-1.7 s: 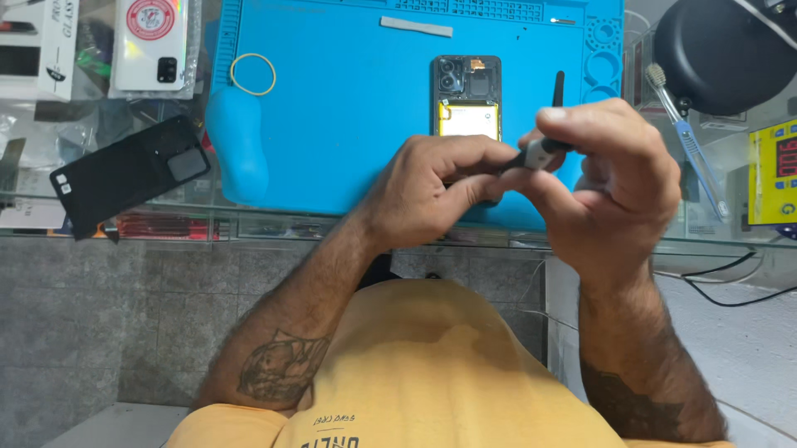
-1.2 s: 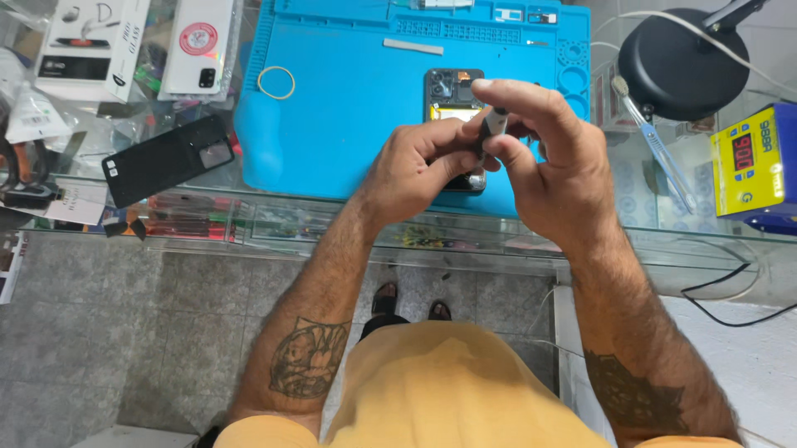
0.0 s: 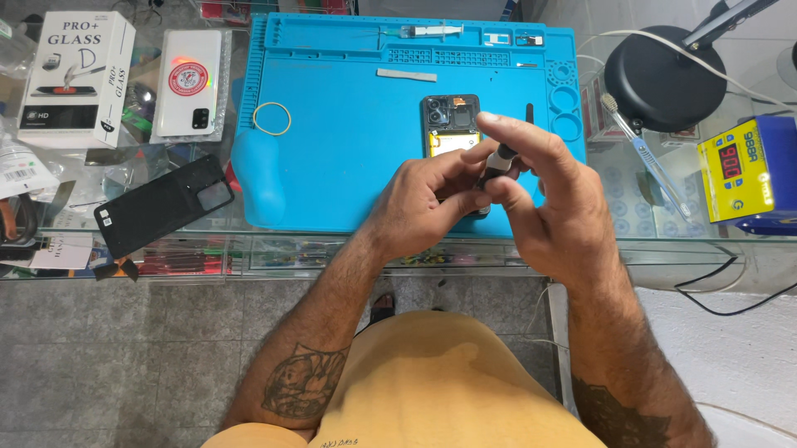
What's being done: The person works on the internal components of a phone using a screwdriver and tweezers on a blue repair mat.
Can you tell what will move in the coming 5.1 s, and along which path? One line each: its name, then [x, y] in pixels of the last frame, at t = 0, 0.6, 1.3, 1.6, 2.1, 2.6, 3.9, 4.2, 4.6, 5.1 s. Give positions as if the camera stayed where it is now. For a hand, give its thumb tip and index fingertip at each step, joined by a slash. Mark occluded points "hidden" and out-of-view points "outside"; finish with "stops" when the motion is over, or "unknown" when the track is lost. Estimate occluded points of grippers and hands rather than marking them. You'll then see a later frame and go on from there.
black and silver precision screwdriver: [497, 163] [498, 166] [487, 137] [472, 126] [491, 157] [400, 108] [356, 59] [338, 99] [361, 66] [450, 41]
left hand: [491, 193]/[495, 175] [487, 198]/[493, 184] [474, 175]/[477, 159] [455, 161]/[462, 150] [488, 196]/[484, 177] [425, 156]/[421, 132] [346, 91]/[328, 71] [324, 122]/[312, 103] [352, 93]/[334, 95] [438, 60]/[451, 56]
right hand: [503, 178]/[491, 125] [508, 179]/[501, 123] [496, 203]/[493, 198] [508, 194]/[504, 190] [524, 187]/[516, 182] [482, 216]/[497, 181] [455, 196]/[473, 134] [459, 200]/[468, 139] [483, 221]/[455, 205] [570, 169]/[555, 128]

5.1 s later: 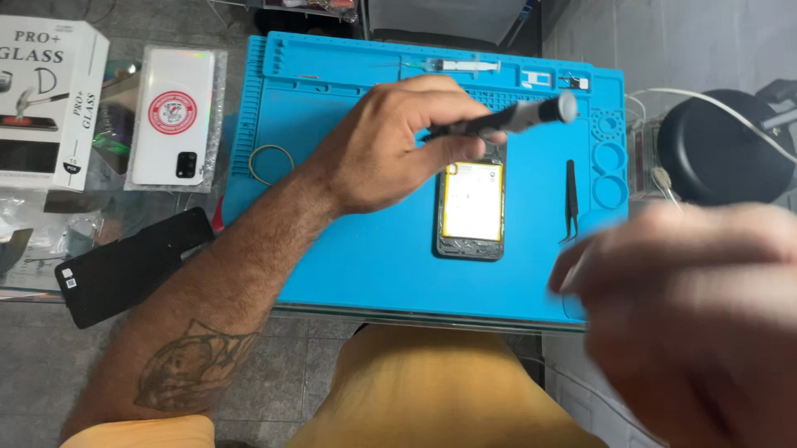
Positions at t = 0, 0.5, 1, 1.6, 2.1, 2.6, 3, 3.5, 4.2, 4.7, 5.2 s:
black and silver precision screwdriver: [501, 121] [543, 236] [542, 248] [542, 245] [543, 248] [543, 248] [546, 252] [546, 250] [545, 252] [548, 243] [542, 231]
left hand: [484, 146]/[498, 135] [510, 266]/[502, 253] [516, 274]/[523, 255] [514, 274]/[527, 255] [512, 276]/[523, 258] [511, 276]/[523, 258] [511, 277]/[522, 257] [511, 278]/[521, 257] [511, 280]/[524, 257] [510, 275]/[514, 252] [515, 270]/[504, 235]
right hand: [656, 339]/[629, 259] [548, 274]/[536, 213] [555, 288]/[530, 223] [556, 286]/[529, 221] [556, 287]/[524, 223] [557, 287]/[525, 223] [562, 292]/[527, 226] [561, 290]/[523, 224] [561, 292]/[522, 228] [564, 277]/[529, 212] [536, 268]/[524, 202]

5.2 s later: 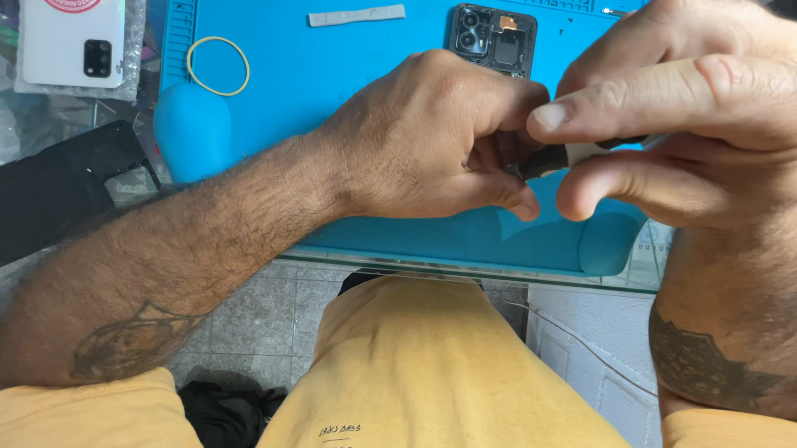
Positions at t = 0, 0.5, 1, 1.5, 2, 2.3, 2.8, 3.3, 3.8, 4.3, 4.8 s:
black and silver precision screwdriver: [575, 153] [561, 147] [563, 162] [562, 160] [561, 167] [569, 166] [583, 118] outside outside outside outside
left hand: [531, 208]/[521, 162] [519, 204]/[524, 172] [519, 211]/[527, 186] [508, 208]/[521, 179] [498, 198]/[511, 184] [504, 198]/[513, 186] [510, 170]/[533, 155] outside outside outside outside
right hand: [566, 202]/[557, 108] [562, 166]/[556, 94] [578, 166]/[540, 126] [549, 212]/[543, 117] [556, 213]/[529, 141] [565, 204]/[538, 132] [622, 151]/[605, 30] [507, 60]/[534, 8] [511, 44]/[533, 41] [566, 102]/[547, 96] [528, 97]/[529, 85]

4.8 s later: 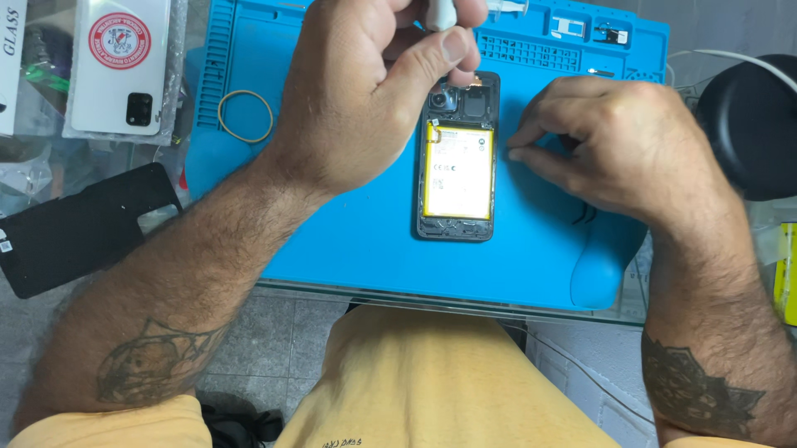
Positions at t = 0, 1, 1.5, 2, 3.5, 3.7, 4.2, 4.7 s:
black and silver precision screwdriver: [440, 11] outside outside outside [572, 46] [619, 176] [570, 242] [561, 230]
left hand: [459, 31]/[470, 16] [457, 10]/outside [461, 8]/outside [467, 8]/outside [520, 137]/[524, 97] [536, 225]/[532, 196] [513, 260]/[528, 244] [489, 238]/[512, 237]
right hand: [522, 148]/[523, 138] [573, 99]/[586, 87] [573, 97]/[585, 87] [572, 89]/[587, 81] [577, 115]/[588, 73] [641, 243]/[721, 72] [577, 280]/[600, 224] [561, 264]/[583, 211]

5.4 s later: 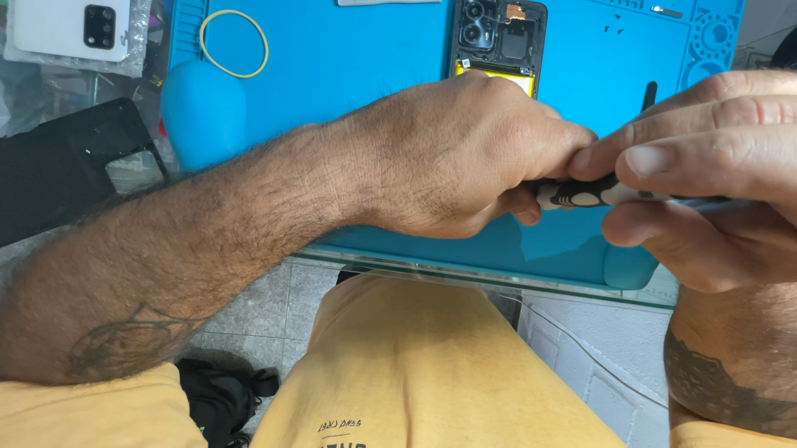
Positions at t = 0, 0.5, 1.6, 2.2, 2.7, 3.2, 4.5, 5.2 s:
black and silver precision screwdriver: [614, 192] [594, 189] [592, 183] [611, 188] [627, 177] [586, 177] hidden [584, 185]
left hand: [526, 203]/[553, 198] [540, 213]/[547, 183] [543, 203]/[543, 172] [544, 205]/[548, 169] [570, 244]/[570, 187] [565, 223]/[569, 159] [560, 217]/[556, 193] [569, 234]/[566, 193]
right hand: [608, 228]/[638, 159] [614, 231]/[621, 157] [627, 198]/[627, 179] [630, 207]/[633, 213] [643, 225]/[653, 148] [659, 227]/[617, 155] [666, 208]/[602, 188] [634, 163]/[592, 153]

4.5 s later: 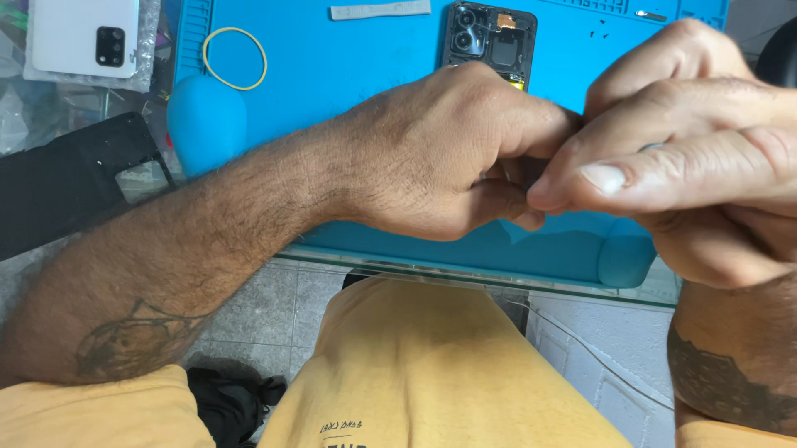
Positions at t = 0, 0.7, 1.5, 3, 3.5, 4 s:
black and silver precision screwdriver: hidden [559, 184] [558, 181] [656, 68] [645, 70] [664, 79]
left hand: [541, 215]/[535, 192] [550, 232]/[545, 192] [526, 221]/[522, 189] outside unknown
right hand: [633, 203]/[574, 186] [603, 161]/[563, 153] [592, 178]/[571, 146] outside outside outside

